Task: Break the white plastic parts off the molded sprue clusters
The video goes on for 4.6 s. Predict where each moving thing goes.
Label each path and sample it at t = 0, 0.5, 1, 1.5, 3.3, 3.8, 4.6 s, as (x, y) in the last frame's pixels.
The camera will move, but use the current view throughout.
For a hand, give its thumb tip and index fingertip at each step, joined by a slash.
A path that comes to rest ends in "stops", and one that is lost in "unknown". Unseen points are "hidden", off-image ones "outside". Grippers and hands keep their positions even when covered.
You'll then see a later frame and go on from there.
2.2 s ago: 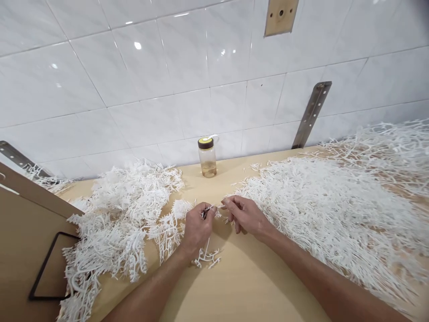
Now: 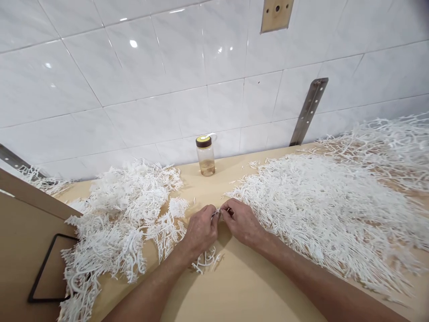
white branched plastic sprue cluster: (208, 250) (205, 249) (207, 248) (208, 246) (209, 245) (203, 239) (206, 236)
left hand: (217, 214)/(215, 223) (217, 211)/(214, 221) (215, 209)/(216, 217) (216, 207)/(215, 217) (217, 205)/(212, 217) (209, 198)/(207, 209) (201, 192)/(212, 203)
right hand: (225, 210)/(223, 215) (240, 195)/(237, 199) (221, 208)/(220, 213) (220, 210)/(222, 215) (221, 214)/(219, 221) (227, 208)/(226, 213) (218, 227)/(221, 230)

